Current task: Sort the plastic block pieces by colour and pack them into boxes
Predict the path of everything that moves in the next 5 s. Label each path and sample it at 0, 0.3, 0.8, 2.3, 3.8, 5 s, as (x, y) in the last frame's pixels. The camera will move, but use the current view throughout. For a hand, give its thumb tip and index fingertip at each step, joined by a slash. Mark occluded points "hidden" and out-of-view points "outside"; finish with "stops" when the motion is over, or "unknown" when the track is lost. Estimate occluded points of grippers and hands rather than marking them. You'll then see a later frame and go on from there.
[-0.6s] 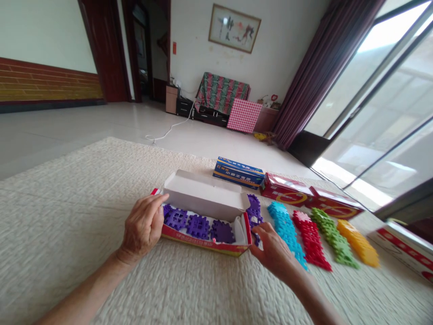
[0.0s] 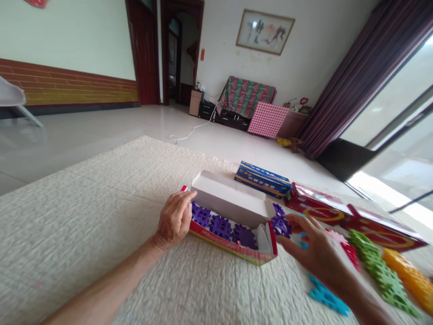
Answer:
purple window block piece: (281, 226) (210, 211) (201, 215) (201, 215) hidden hidden
purple frame block piece: hidden hidden hidden (287, 255) (202, 217) (202, 217)
purple frame block piece: hidden hidden hidden hidden (278, 231) (246, 238)
right hand: (276, 236)/(279, 221) (212, 219)/(209, 206) (264, 206)/(261, 205) (290, 261)/(284, 245) (283, 234)/(279, 234) (271, 242)/(266, 229)

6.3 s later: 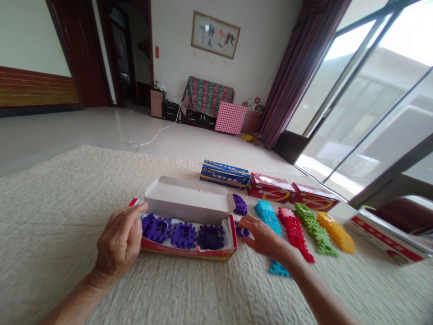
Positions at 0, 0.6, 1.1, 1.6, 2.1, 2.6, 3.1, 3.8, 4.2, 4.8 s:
solid purple block piece: (242, 229) (245, 233) (188, 227) (184, 234) (184, 234) (184, 234) (184, 234) (184, 234) hidden hidden
purple frame block piece: hidden hidden hidden hidden hidden (238, 200) (237, 202) (212, 228) (188, 229) (184, 234)
right hand: (247, 235)/(239, 228) (248, 238)/(242, 224) (189, 239)/(182, 222) (219, 230)/(217, 231) (219, 229)/(215, 231) (244, 191)/(240, 191) (228, 194)/(229, 190) (212, 236)/(207, 215) (188, 241)/(178, 223) (216, 229)/(210, 230)

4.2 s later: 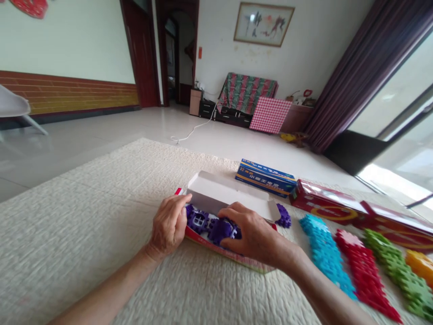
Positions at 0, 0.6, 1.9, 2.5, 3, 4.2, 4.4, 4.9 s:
solid purple block piece: (283, 214) hidden (281, 209) (256, 240) (248, 243) stops
solid purple block piece: hidden hidden hidden (286, 216) (286, 216) (287, 206) (264, 204) (197, 214)
right hand: (227, 241)/(218, 220) (258, 236)/(250, 235) (281, 207)/(273, 203) (261, 254)/(256, 237) (260, 250)/(268, 269) (287, 211)/(284, 205) (266, 214)/(263, 204) (206, 220)/(205, 213)

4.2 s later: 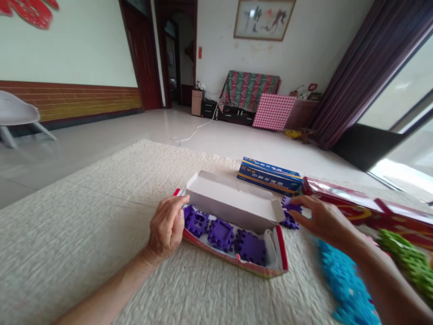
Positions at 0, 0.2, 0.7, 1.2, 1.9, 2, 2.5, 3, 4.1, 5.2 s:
solid purple block piece: (292, 206) (266, 204) (195, 216) (197, 221) (197, 221) (197, 221) (197, 221) (197, 221) (197, 221) hidden
purple frame block piece: (290, 221) (290, 221) (290, 221) (290, 221) (272, 204) (244, 215) (221, 234) stops
purple window block piece: hidden hidden hidden hidden (288, 218) (288, 218) (288, 218) (289, 220) (252, 247) (252, 247)
purple frame block piece: hidden hidden hidden hidden hidden hidden hidden hidden (288, 221) (215, 212)
right hand: (292, 211)/(289, 204) (268, 215)/(265, 205) (204, 222)/(203, 214) (298, 215)/(286, 203) (276, 216)/(269, 201) (253, 227)/(245, 212) (264, 213)/(257, 204) (296, 226)/(282, 215) (298, 219)/(287, 207) (220, 226)/(211, 208)

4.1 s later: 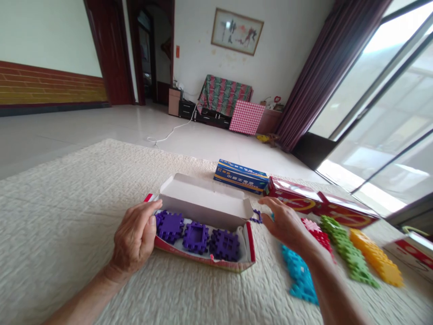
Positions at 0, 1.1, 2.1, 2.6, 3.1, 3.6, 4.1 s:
red and yellow-green cardboard box: (200, 235) (198, 238) (197, 234) (201, 232) (201, 237) (199, 238) (203, 247)
purple frame block piece: (256, 217) (189, 215) (170, 225) (170, 225) (170, 225) (170, 225) hidden
left hand: (152, 220)/(163, 204) (151, 220)/(161, 202) (138, 204)/(148, 202) (146, 210)/(148, 208) (138, 207)/(143, 202) (138, 207)/(149, 199) (150, 213)/(154, 208)
right hand: (264, 214)/(256, 204) (193, 229)/(185, 212) (252, 209)/(240, 211) unknown

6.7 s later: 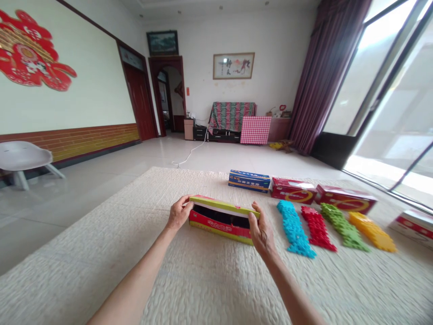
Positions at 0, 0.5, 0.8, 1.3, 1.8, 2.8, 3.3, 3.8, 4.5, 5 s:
red and yellow-green cardboard box: (222, 219) (222, 219) (219, 217) (219, 216) (214, 206) (204, 183) stops
blue cardboard box: (249, 181) (249, 181) (249, 181) (249, 181) (249, 181) (249, 181) (251, 180) (251, 175) (251, 231) (250, 231)
left hand: (192, 202)/(194, 196) (192, 202)/(193, 202) (189, 201)/(190, 198) (189, 203)/(192, 202) (192, 209)/(182, 196) (205, 215)/(209, 207) (245, 187)/(248, 182) (243, 180)/(247, 179) (238, 236)/(244, 233) (239, 238)/(243, 234)
right hand: (252, 214)/(252, 204) (253, 222)/(248, 213) (247, 219)/(243, 210) (249, 220)/(245, 214) (241, 219)/(242, 217) (249, 226)/(243, 212) (267, 188)/(260, 175) (263, 179)/(261, 170) (270, 239)/(260, 219) (269, 236)/(262, 225)

